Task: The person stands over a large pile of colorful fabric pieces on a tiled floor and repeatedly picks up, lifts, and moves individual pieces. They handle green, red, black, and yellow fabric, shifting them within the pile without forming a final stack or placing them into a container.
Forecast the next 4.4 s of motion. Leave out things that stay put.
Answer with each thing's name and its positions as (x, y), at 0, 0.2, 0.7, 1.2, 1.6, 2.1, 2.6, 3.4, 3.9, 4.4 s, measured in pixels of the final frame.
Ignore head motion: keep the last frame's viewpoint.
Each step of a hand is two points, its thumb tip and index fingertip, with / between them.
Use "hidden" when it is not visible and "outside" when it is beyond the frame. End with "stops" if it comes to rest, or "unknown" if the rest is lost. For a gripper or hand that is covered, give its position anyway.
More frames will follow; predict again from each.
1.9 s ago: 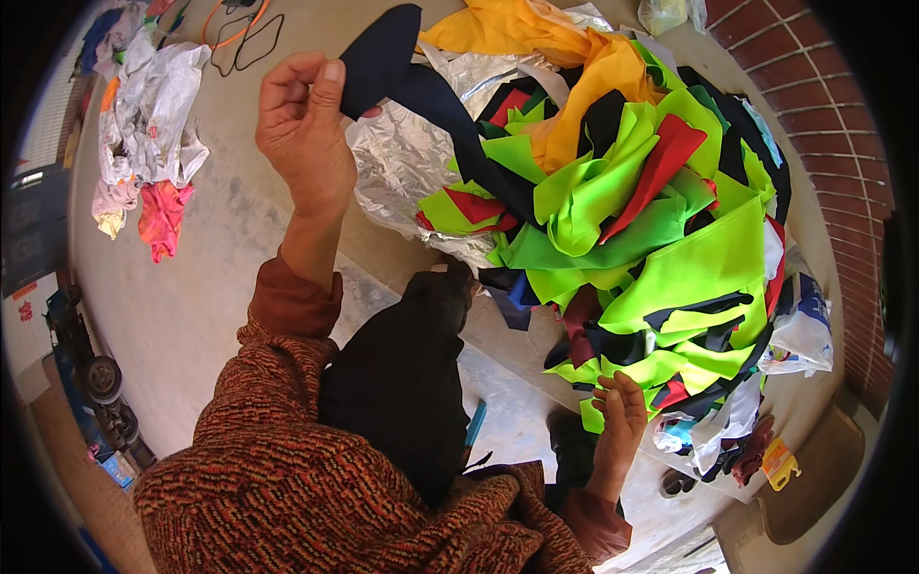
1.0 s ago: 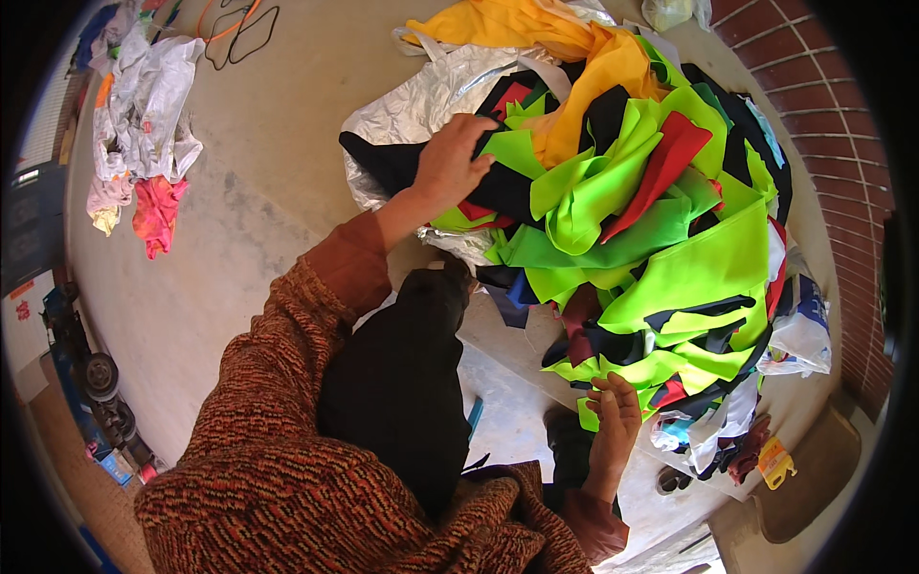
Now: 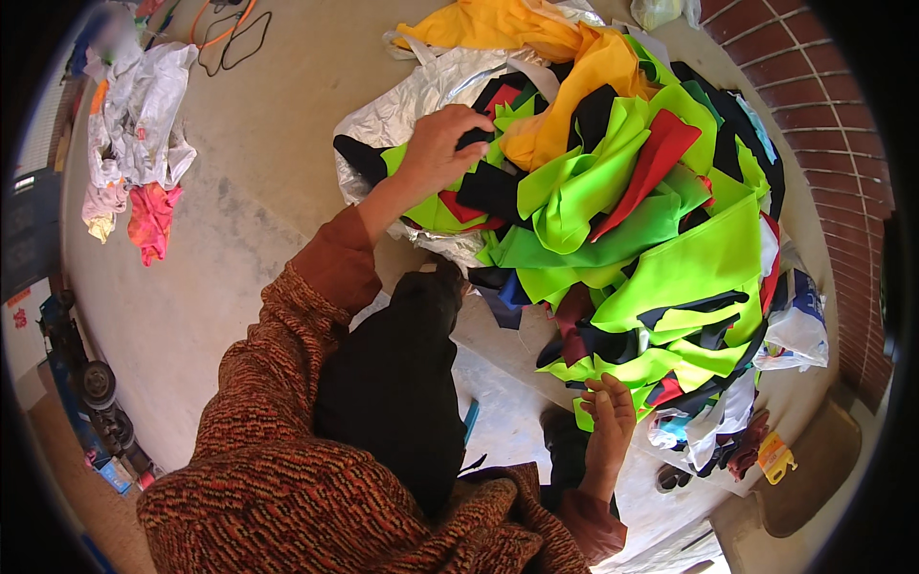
golden yellow fabric piece: (582, 80) (588, 75) (532, 67) (513, 68) (379, 51) (357, 101) stops
pale orange fabric piece: hidden hidden (593, 48) (593, 48) (480, 15) (462, 74) (442, 79) (418, 100) stops
wide dark navy fabric piece: (592, 115) (592, 115) (592, 115) (592, 115) (592, 115) (592, 115) (592, 115) (520, 100) (514, 102) (469, 97)
left hand: (485, 151)/(488, 126) (548, 152)/(553, 129) (497, 92)/(506, 69) (475, 99)/(486, 91) (303, 62)/(304, 52) (341, 119)/(324, 96) (431, 127)/(434, 101) (509, 137)/(495, 107) (484, 92)/(485, 97) (400, 68)/(410, 74)

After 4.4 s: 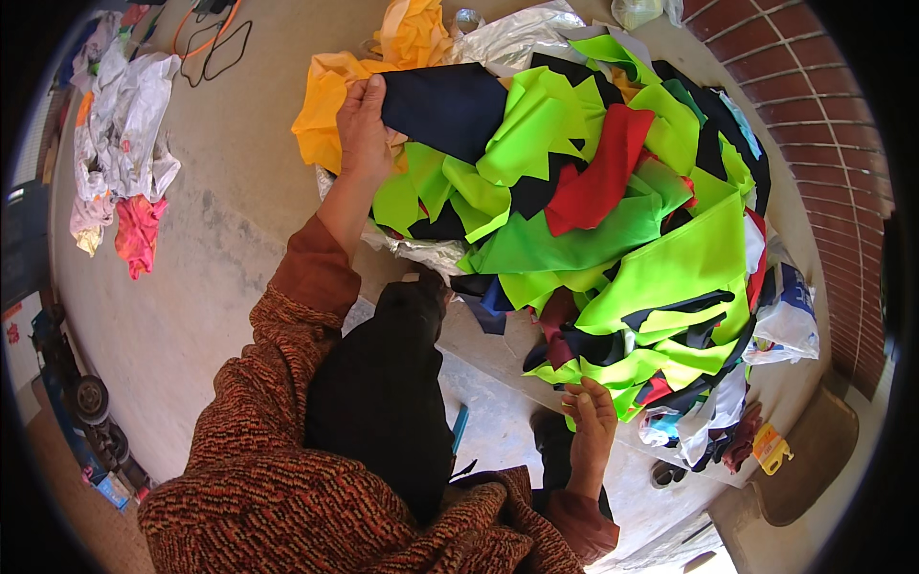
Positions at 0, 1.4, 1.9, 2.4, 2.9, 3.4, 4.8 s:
wide dark navy fabric piece: (442, 108) (394, 119) (340, 117) stops
pointed neon green fabric piece: (527, 126) (527, 126) (527, 126) (489, 104) (482, 106) (443, 95) (418, 85)
left hand: (376, 77)/(387, 83) (339, 123)/(335, 119) (476, 164)/(473, 143) (475, 156)/(462, 144) (461, 156)/(443, 155) (429, 88)/(425, 91) (425, 111)/(412, 81)

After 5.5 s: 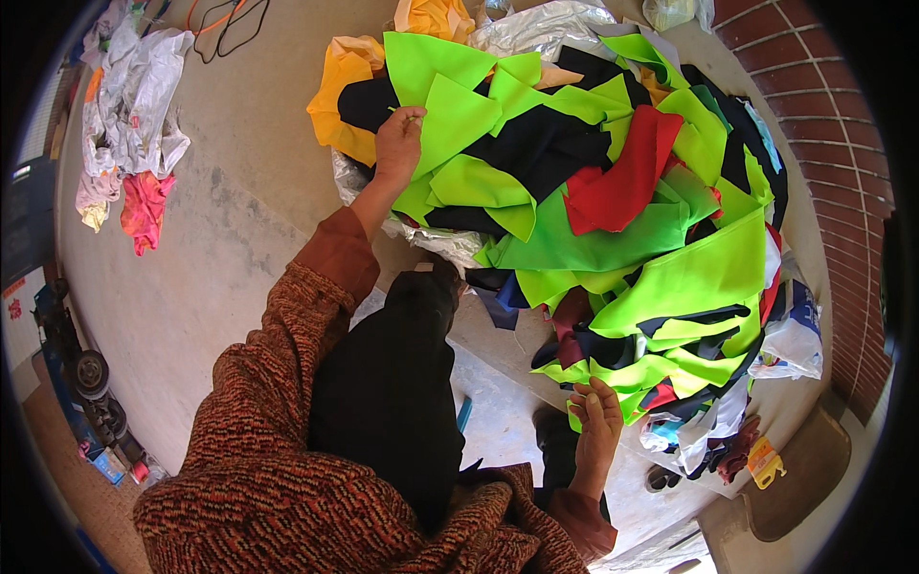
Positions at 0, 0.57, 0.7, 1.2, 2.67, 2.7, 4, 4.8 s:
rectangular neon green fabric piece: (452, 121) (420, 127) (389, 122) (355, 99) (355, 99) (355, 99) hidden hidden
curled neon green fabric piece: (484, 188) (484, 188) (484, 188) (488, 188) (386, 133) (387, 133) (378, 136) (378, 136)
large black fabric piece: (538, 148) (538, 148) (538, 148) (538, 148) (538, 148) (538, 148) (518, 153) (535, 160)
angular neon green fabric piece: (515, 89) (515, 89) (515, 89) (515, 89) (515, 89) (515, 89) (515, 89) (497, 82)
left hand: (419, 119)/(424, 112) (358, 103)/(363, 89) (331, 105)/(329, 90) (461, 167)/(454, 145) (325, 129)/(313, 119) (324, 131)/(309, 120) (477, 167)/(489, 148) (483, 111)/(482, 100)

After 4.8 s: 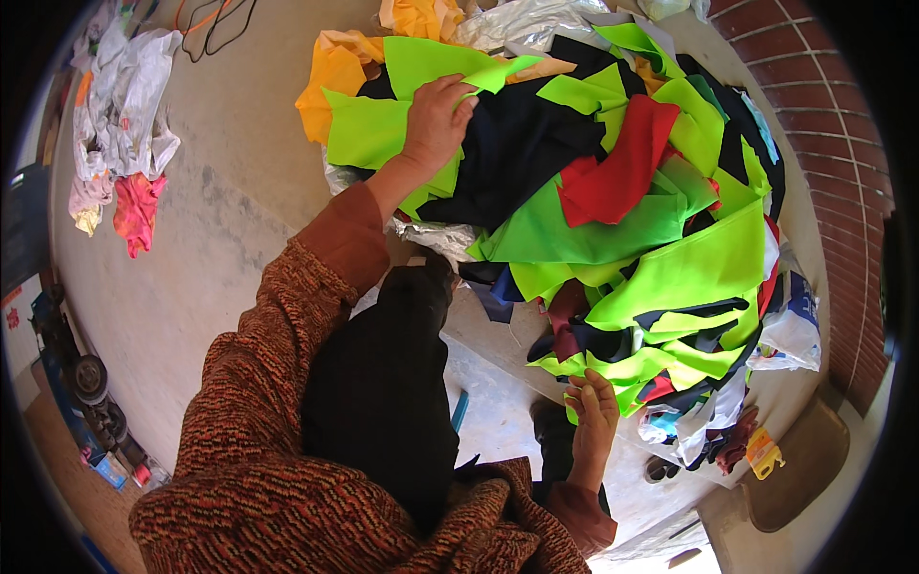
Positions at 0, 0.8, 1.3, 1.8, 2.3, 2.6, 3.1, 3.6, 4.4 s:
angular neon green fabric piece: (488, 72) (476, 146) (450, 99) (441, 162) stops
red fabric piece with white backing: (625, 164) (625, 164) (625, 164) (630, 148) (456, 94) (439, 96) stops
small red fabric scrap: hidden hidden hidden hidden (585, 190) (585, 190) (592, 190) (465, 103) (453, 112)
large green fabric sheet: (595, 234) (595, 234) (595, 234) (595, 234) (595, 234) (595, 234) (595, 234) (595, 234) (631, 192)
left hand: (475, 102)/(474, 91) (458, 139)/(461, 132) (442, 111)/(418, 78) (601, 188)/(603, 175) (388, 102)/(387, 90) (363, 109)/(342, 95) (572, 211)/(580, 192) (444, 116)/(422, 92) (551, 222)/(559, 206)

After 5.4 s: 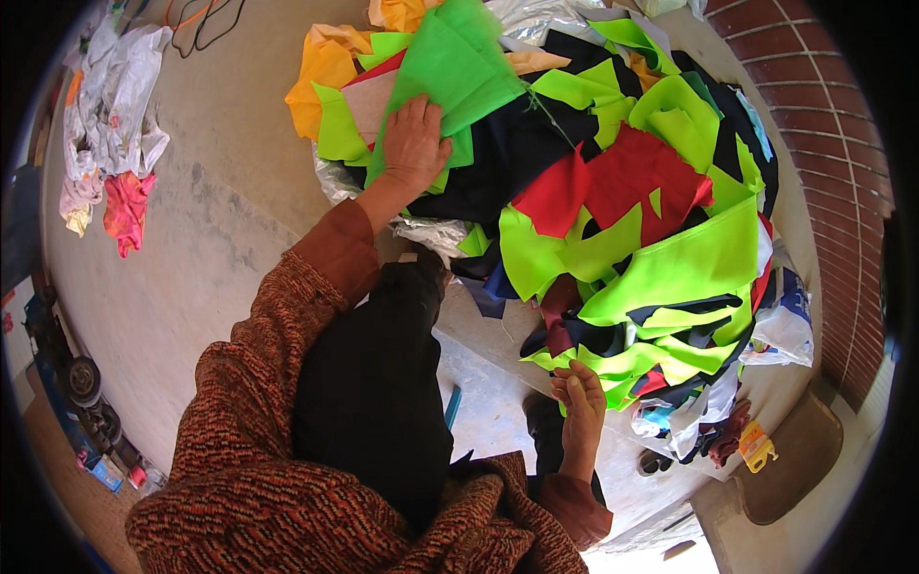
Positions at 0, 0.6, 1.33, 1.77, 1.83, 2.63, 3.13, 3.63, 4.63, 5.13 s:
large green fabric sheet: (448, 79) (443, 93) (421, 101) (412, 103) (406, 100) (452, 108) (390, 93) (399, 95) stops
rounded red fabric piece: (554, 194) (554, 194) (554, 194) (554, 194) (554, 194) (554, 194) (554, 194) (554, 194) (726, 308) (647, 546)
left hand: (446, 141)/(441, 113) (345, 57)/(354, 53) (310, 99)/(308, 98) (291, 93)/(289, 99) (285, 88)/(283, 93) (400, 107)/(387, 104) (337, 97)/(321, 93) (530, 196)/(521, 173) (722, 270)/(716, 273) (646, 557)/(642, 535)

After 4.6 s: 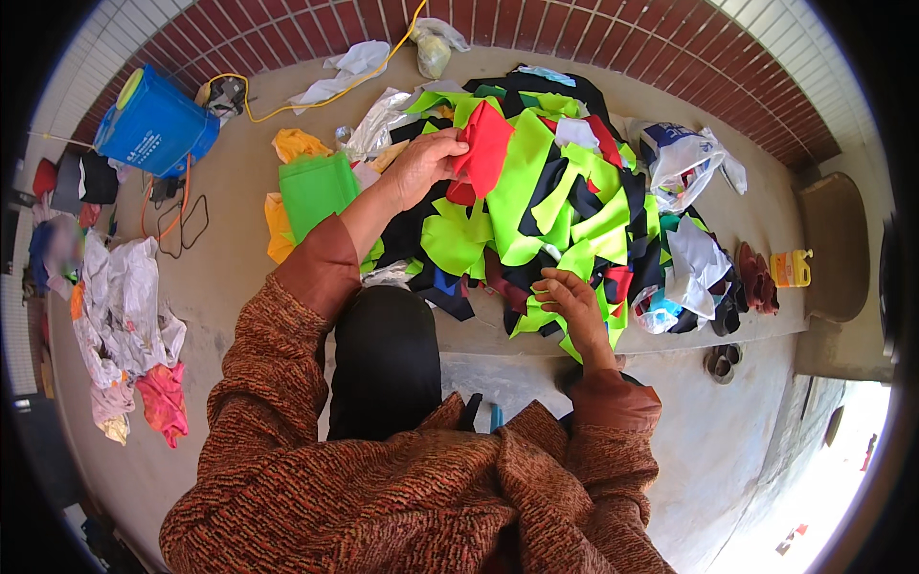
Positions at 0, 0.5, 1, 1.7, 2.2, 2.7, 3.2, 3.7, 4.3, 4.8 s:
rounded red fabric piece: (481, 151) (613, 291) (581, 349) (572, 341) (549, 330) (570, 325) (561, 323) (574, 323) (577, 318) (587, 305)
long neon green fabric panel: (517, 179) (517, 179) (517, 179) (517, 179) (517, 179) (517, 179) (517, 179) (517, 179) (515, 145) (573, 67)
left hand: (465, 143)/(479, 149) (600, 284)/(603, 294) (594, 347)/(593, 286) (560, 326)/(579, 316) (558, 304)/(568, 303) (586, 303)/(603, 271) (538, 316)/(539, 309) (533, 215)/(519, 197) (512, 166)/(500, 161) (537, 58)/(537, 53)
right hand: (555, 284)/(545, 274) (617, 326)/(617, 268) (598, 333)/(595, 313) (559, 330)/(562, 319) (578, 316)/(580, 310) (622, 337)/(574, 295) (595, 306)/(582, 298) (594, 308)/(591, 297) (598, 312)/(589, 301) (605, 304)/(605, 288)

